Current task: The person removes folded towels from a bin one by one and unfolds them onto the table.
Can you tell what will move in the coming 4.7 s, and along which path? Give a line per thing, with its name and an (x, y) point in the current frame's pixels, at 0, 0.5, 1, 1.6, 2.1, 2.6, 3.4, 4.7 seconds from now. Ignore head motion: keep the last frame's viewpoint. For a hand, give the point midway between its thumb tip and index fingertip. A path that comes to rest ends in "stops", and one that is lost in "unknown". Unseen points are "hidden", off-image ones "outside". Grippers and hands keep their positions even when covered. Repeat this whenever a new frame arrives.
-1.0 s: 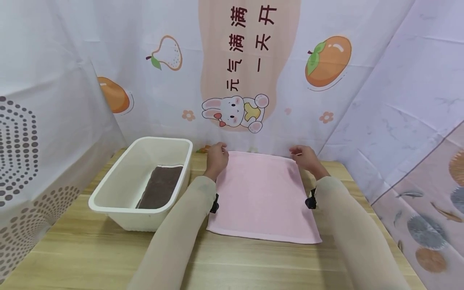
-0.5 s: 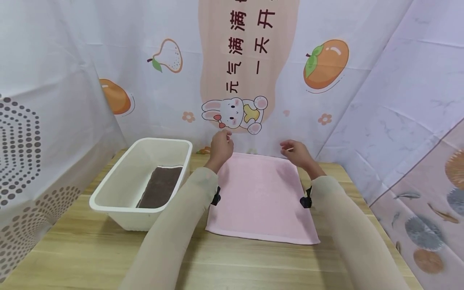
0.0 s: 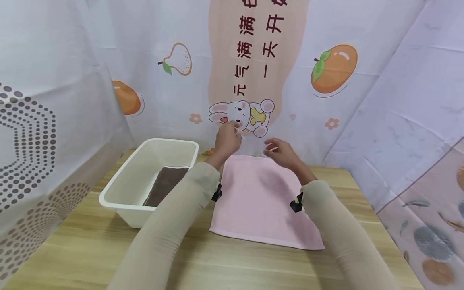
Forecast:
brown towel with green stripes: (166, 184) (166, 184) (166, 184) (166, 184) (166, 184) (166, 184) (166, 184) (178, 185)
left hand: (237, 129) (229, 122) (212, 117) (191, 131) (175, 142) (171, 155) (161, 167) (163, 173)
right hand: (263, 148) (239, 153) (217, 159) (193, 169) (186, 177) (182, 186) stops

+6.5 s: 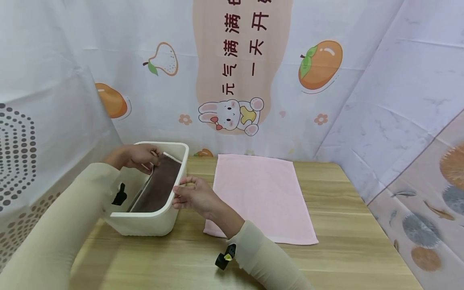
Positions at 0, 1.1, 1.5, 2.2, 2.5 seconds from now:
brown towel with green stripes: (159, 184) (150, 148) (158, 133) (193, 126) (215, 136)
left hand: (156, 163) (140, 110) (146, 94) (186, 82) (209, 90)
right hand: (171, 188) (172, 189) (175, 190) (218, 186) (248, 189)

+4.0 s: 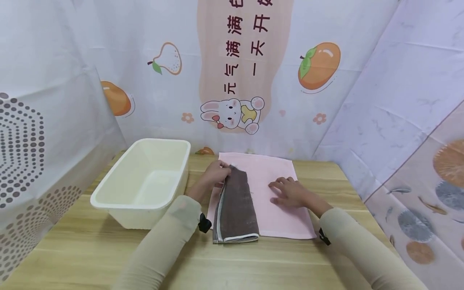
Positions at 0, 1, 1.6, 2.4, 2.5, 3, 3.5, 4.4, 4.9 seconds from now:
brown towel with green stripes: (236, 205) (236, 206) (231, 205) (211, 215) stops
left hand: (228, 171) (220, 193) (218, 193) (196, 198) (193, 201) (195, 205) (195, 210) (191, 228) (191, 229)
right hand: (270, 194) (248, 193) (239, 193) (228, 202) (229, 201) (211, 204) (199, 208) (208, 209) (213, 210)

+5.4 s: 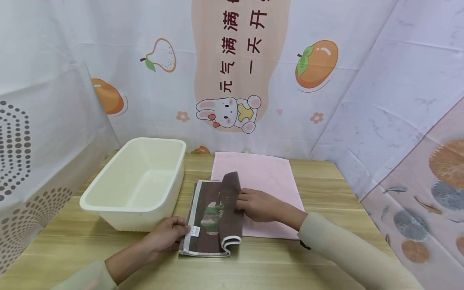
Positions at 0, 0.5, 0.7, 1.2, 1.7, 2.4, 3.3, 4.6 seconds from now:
brown towel with green stripes: (215, 216) (227, 217) (227, 217) (226, 218) (227, 218) (227, 217) (243, 219) (265, 220)
right hand: (241, 211) (262, 215) (251, 211) (198, 211) (193, 216) (229, 212) (293, 216) (339, 228)

